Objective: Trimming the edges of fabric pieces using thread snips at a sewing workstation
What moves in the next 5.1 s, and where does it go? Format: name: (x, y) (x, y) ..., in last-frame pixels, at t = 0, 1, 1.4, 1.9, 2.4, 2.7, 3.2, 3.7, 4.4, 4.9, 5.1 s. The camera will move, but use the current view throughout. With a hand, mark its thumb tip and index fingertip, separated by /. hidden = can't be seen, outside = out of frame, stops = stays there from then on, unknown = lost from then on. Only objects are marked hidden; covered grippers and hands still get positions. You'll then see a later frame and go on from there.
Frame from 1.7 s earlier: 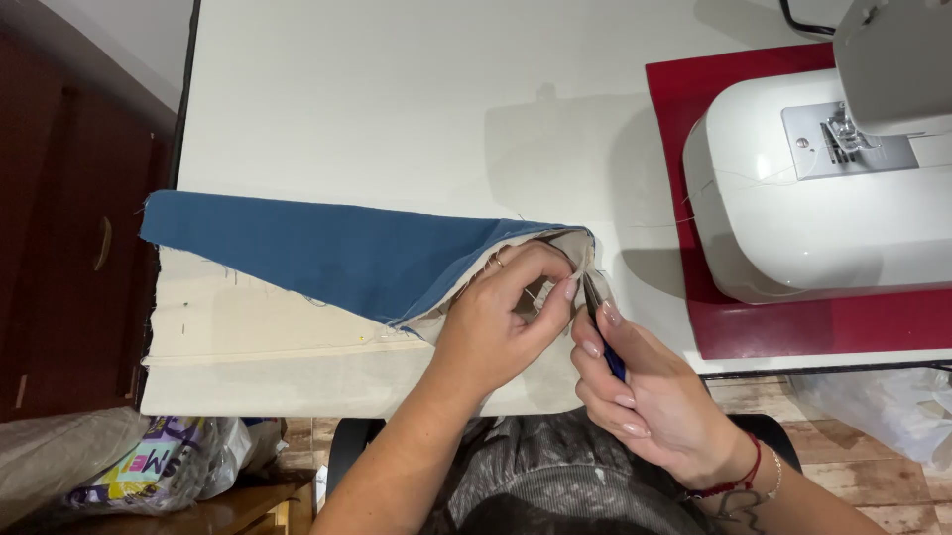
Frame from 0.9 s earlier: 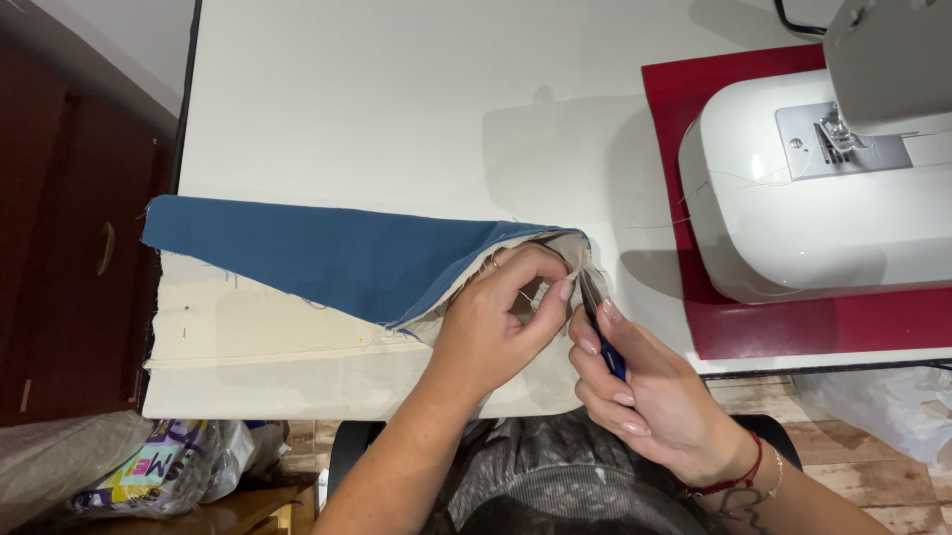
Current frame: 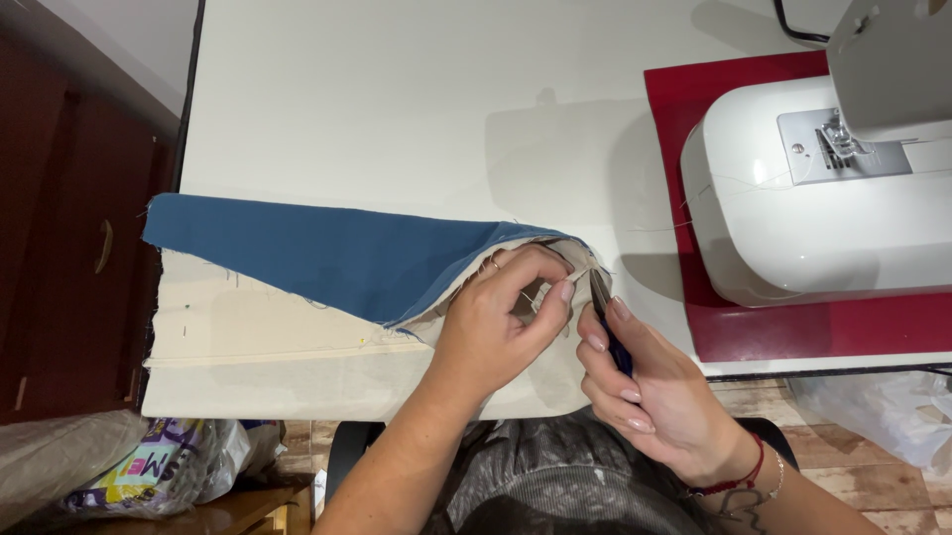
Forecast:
beige and blue fabric piece: (379, 288) (379, 287) (378, 285) (383, 277) (385, 269) (385, 267) (384, 263) stops
blue-handled thread snips: (610, 322) (606, 322) (685, 306) (638, 265) (631, 267) (634, 264) (674, 301) (607, 334) stops
right hand: (612, 298)/(597, 350) (607, 298)/(593, 352) (631, 338)/(629, 312) (602, 267)/(592, 282) (599, 268)/(592, 277) (603, 265)/(591, 271) (697, 289)/(638, 289) (610, 316)/(599, 363) (604, 310)/(597, 358) stops

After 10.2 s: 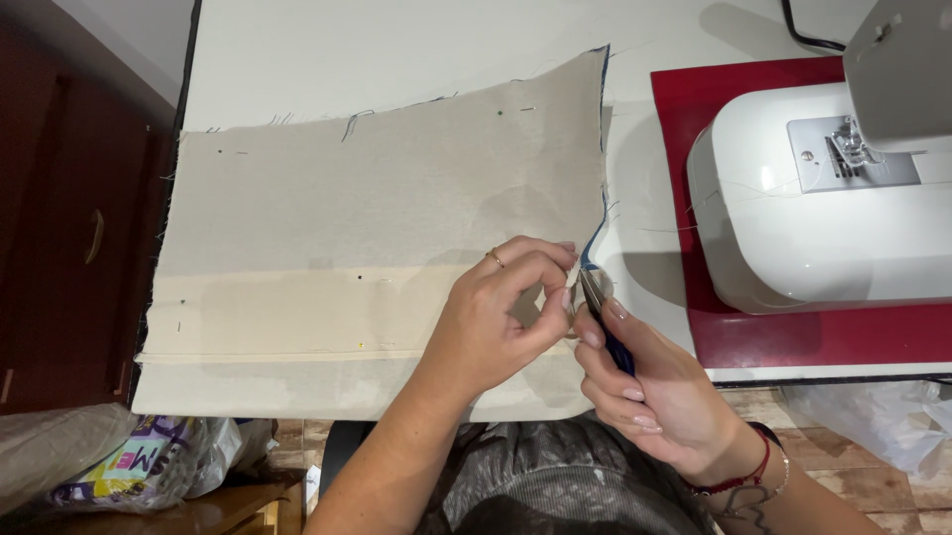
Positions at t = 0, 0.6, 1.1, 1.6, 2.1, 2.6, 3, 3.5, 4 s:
blue-handled thread snips: (604, 322) (603, 322) (672, 287) (648, 273) (653, 263) (629, 344) (610, 317) (607, 310) (609, 307)
left hand: (562, 292)/(553, 305) (562, 294)/(556, 306) (561, 298)/(553, 307) (565, 289)/(556, 286) (580, 280)/(563, 285) (564, 275)/(564, 278) stops
right hand: (606, 299)/(595, 347) (602, 295)/(591, 347) (605, 291)/(613, 258) (611, 270)/(605, 273) (622, 260)/(614, 265) (632, 309)/(605, 361) (609, 289)/(598, 339) stops

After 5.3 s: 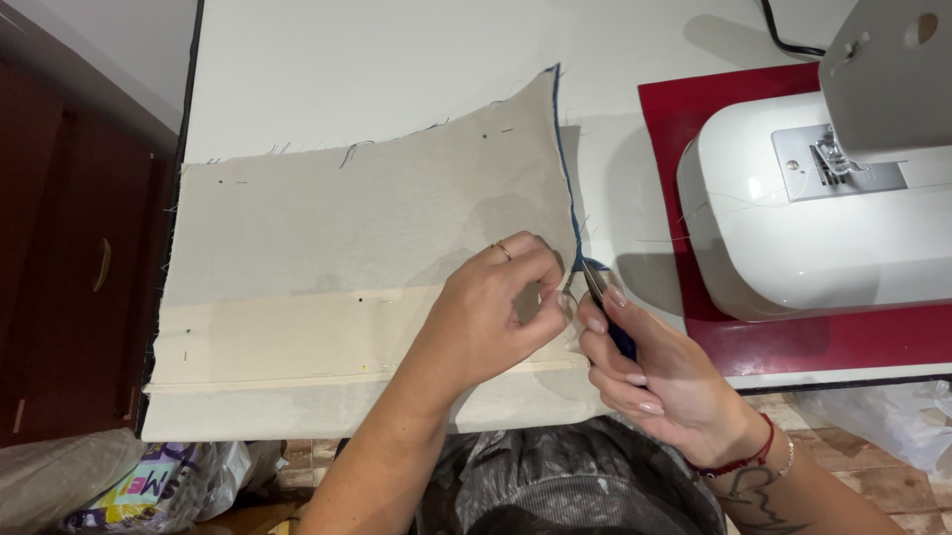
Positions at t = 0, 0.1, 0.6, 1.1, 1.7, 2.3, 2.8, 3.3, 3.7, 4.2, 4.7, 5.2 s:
blue-handled thread snips: (607, 312) (607, 313) (598, 313) (597, 313) (600, 310) (675, 320) (616, 255) (630, 243) (634, 248) (605, 343) (594, 305) (592, 305)
left hand: (547, 299)/(548, 298) (547, 299)/(548, 298) (545, 301)/(548, 300) (546, 303)/(546, 301) (544, 305)/(545, 304) (541, 296)/(536, 298) (561, 286)/(544, 282) (559, 262)/(539, 264) (558, 263)/(542, 264) (547, 257)/(541, 261) stops
right hand: (606, 287)/(595, 334) (607, 289)/(596, 336) (598, 293)/(588, 338) (595, 290)/(588, 336) (599, 289)/(590, 333) (649, 352)/(638, 342) (584, 254)/(588, 262) (595, 244)/(589, 255) (601, 240)/(592, 238) (602, 301)/(576, 347) (593, 275)/(578, 324) (590, 277)/(575, 324)

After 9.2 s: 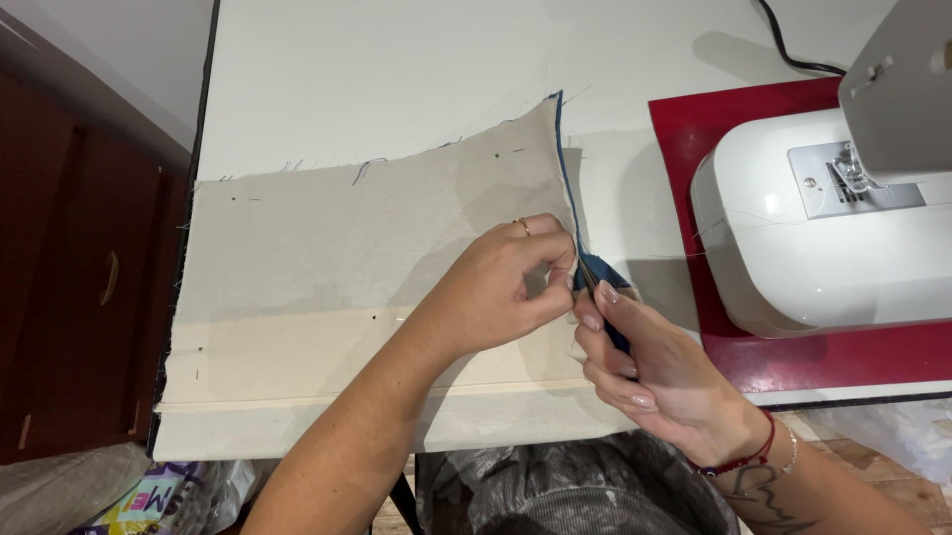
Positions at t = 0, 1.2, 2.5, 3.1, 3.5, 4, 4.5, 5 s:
blue-handled thread snips: (602, 308) (626, 245) (686, 239) (618, 323) (614, 319) stops
left hand: (559, 281)/(554, 291) (574, 264)/(555, 270) (571, 267)/(561, 273) (562, 268)/(559, 276) stops
right hand: (599, 285)/(592, 330) (594, 253)/(588, 256) (680, 246)/(638, 243) (609, 290)/(599, 331) (606, 290)/(600, 329) (602, 289)/(596, 327) (610, 285)/(603, 323) (603, 288)/(597, 327)

